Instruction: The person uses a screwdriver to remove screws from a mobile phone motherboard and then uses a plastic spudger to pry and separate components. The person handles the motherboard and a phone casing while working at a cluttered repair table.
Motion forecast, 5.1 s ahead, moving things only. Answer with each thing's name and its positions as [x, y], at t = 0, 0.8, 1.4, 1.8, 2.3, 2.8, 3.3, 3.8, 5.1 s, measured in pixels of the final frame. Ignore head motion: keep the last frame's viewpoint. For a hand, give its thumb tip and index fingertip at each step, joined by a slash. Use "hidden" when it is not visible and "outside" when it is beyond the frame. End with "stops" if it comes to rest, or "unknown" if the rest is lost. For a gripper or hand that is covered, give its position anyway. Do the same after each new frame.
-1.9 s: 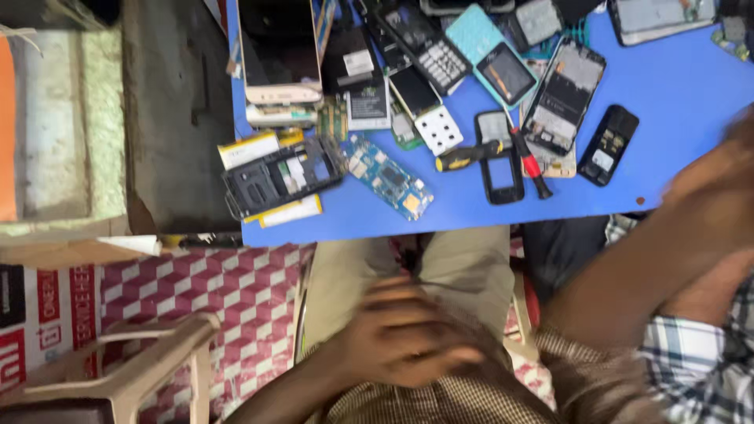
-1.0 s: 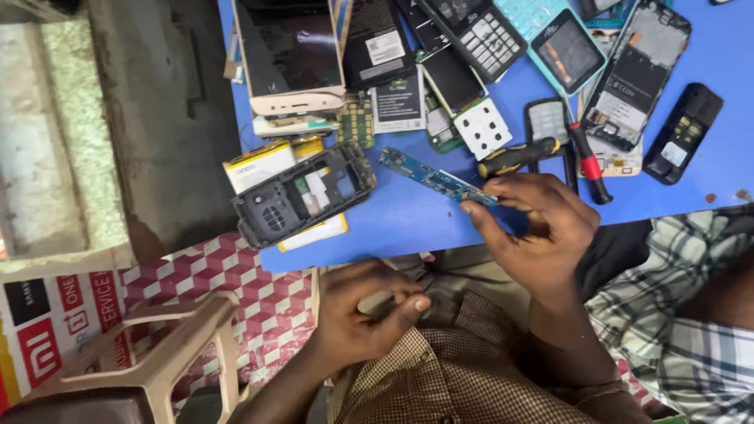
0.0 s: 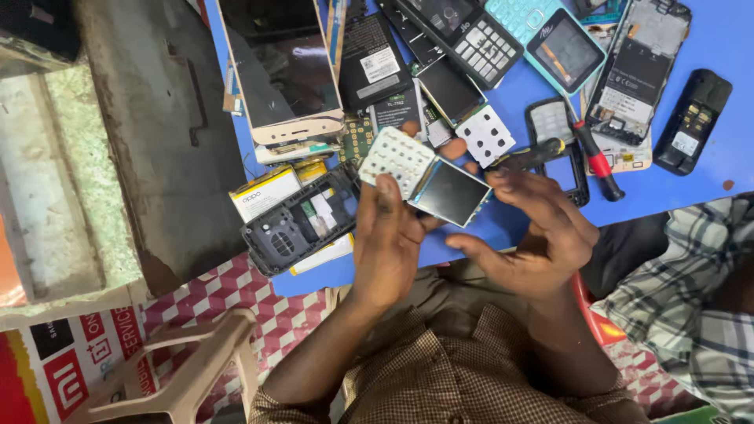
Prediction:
blue phone motherboard with screen and white keypad: [425, 178] [423, 184] [412, 189] [387, 214] [362, 232] [348, 242] [355, 247] [352, 245] [357, 217]
left hand: [381, 178]/[409, 130] [408, 180]/[405, 144] [417, 188]/[397, 146] [393, 221]/[370, 184] [375, 230]/[346, 198] [355, 237]/[319, 203] [357, 242]/[336, 214] [363, 244]/[333, 210] [380, 206]/[376, 175]
right hand: [449, 233]/[501, 182] [487, 238]/[530, 217] [491, 239]/[518, 240] [478, 246]/[497, 248] [467, 238]/[489, 244] [464, 239]/[486, 245] [462, 239]/[482, 245] [462, 237]/[483, 244] [459, 243]/[486, 254]

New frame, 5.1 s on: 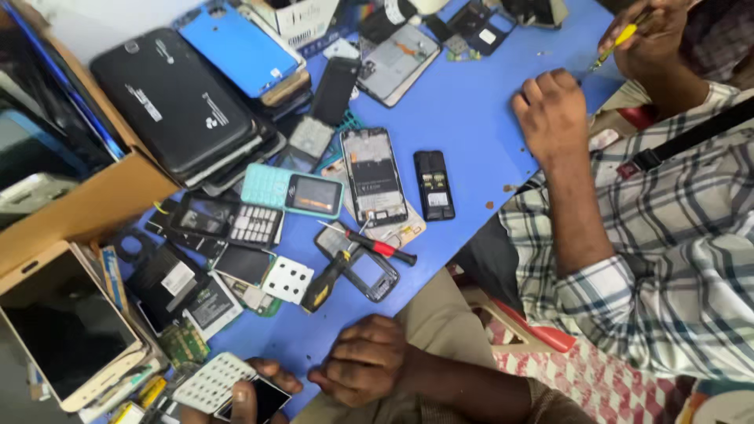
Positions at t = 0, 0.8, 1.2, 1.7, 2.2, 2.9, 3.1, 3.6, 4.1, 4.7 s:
blue phone motherboard with screen and white keypad: [232, 391] [282, 324] [272, 316] [271, 328] [255, 318] [265, 319] [268, 317] [269, 319] [257, 315] [261, 309]
left hand: [250, 369]/[242, 341] [292, 340]/[269, 311] [285, 343]/[233, 306] [294, 348]/[238, 312] [280, 343]/[240, 310] [289, 341]/[246, 314] [296, 341]/[269, 317] [302, 341]/[276, 320] [300, 341]/[276, 321] [303, 338]/[284, 321]
right hand: [313, 367]/[336, 365] [314, 362]/[327, 352] [294, 347]/[289, 332] [303, 358]/[302, 346] [298, 356]/[301, 340] [302, 352]/[309, 338] stops

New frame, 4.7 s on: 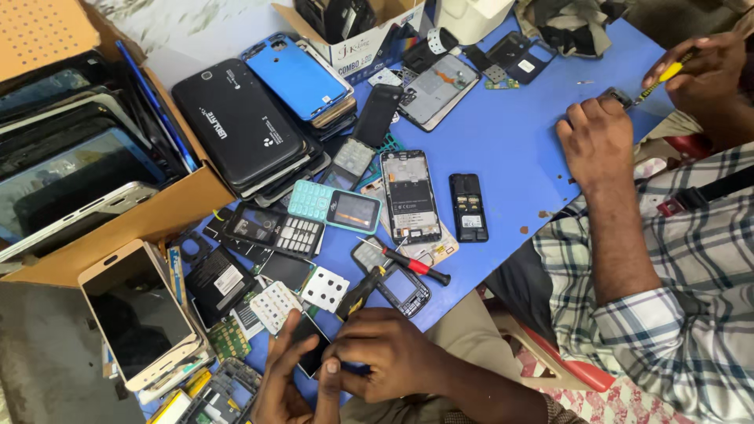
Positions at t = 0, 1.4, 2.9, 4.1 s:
blue phone motherboard with screen and white keypad: [292, 327] [307, 329] [303, 333] [294, 306]
red and black screwdriver: [413, 265] hidden [299, 233] [301, 238]
left hand: [331, 358]/[313, 339] [341, 357]/[324, 343] [352, 350]/[295, 314] [313, 330]/[271, 307]
right hand: [330, 373]/[335, 361] [372, 309]/[377, 291] [290, 217]/[298, 179] [295, 213]/[312, 183]

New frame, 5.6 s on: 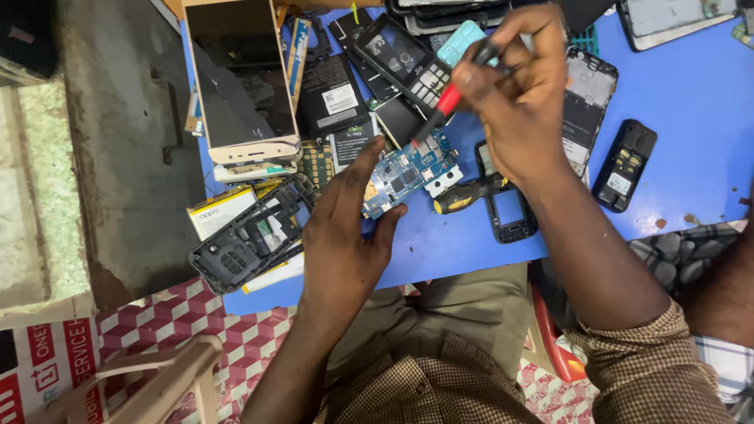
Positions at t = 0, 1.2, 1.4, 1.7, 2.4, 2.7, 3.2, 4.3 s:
red and black screwdriver: [447, 102] [454, 89] [449, 95] [461, 89] [486, 77] [483, 77] [468, 69] [462, 85]
right hand: [458, 72]/[502, 48] [466, 61]/[510, 37] [464, 60]/[506, 40] [478, 50]/[523, 29] [502, 37]/[547, 11] [500, 40]/[545, 10] [472, 59]/outside [462, 80]/[514, 8]

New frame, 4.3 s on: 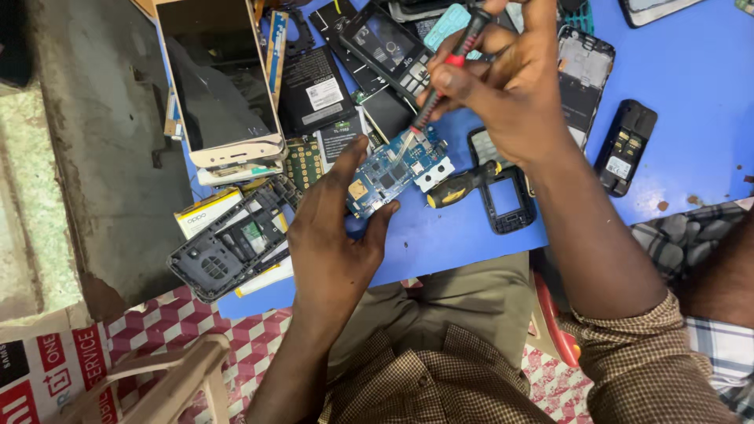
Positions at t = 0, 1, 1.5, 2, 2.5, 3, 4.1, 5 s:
red and black screwdriver: [448, 74] [447, 73] [442, 81] [422, 113] [424, 114] [420, 106] [472, 69] [467, 75]
left hand: [396, 207]/[356, 143] [397, 208]/[357, 142] [398, 209]/[356, 140] [397, 210]/[356, 140] [399, 209]/[356, 140] [397, 208]/[356, 139] [393, 195]/[370, 175] [386, 195]/[370, 179]
right hand: [447, 69]/outside [434, 78]/[492, 19] [435, 74]/[492, 23] [416, 113]/[465, 51] [413, 115]/[457, 52] [413, 105]/[458, 45] [493, 35]/outside [485, 40]/outside

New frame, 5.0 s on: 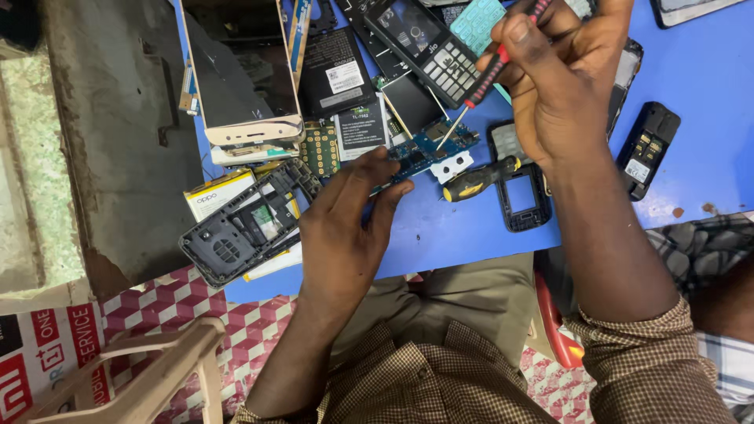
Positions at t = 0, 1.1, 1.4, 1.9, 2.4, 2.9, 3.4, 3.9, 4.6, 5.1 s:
blue phone motherboard with screen and white keypad: [421, 154] [402, 156] [402, 156] [418, 161] [403, 162] [401, 163] stops
red and black screwdriver: [495, 66] [503, 63] [504, 62] [487, 74] [457, 141] [455, 151] stops
left hand: [404, 185]/[389, 167] [368, 173]/[369, 155] [368, 175]/[371, 158] [379, 186]/[380, 158] [380, 195]/[367, 140] [382, 193]/[370, 142] [381, 192]/[370, 142] [380, 191]/[367, 134] stops
right hand: [518, 30]/outside [530, 19]/outside [532, 20]/outside [504, 49]/outside [449, 145]/[459, 87] [444, 178]/[422, 162] [439, 177]/[419, 163] stops

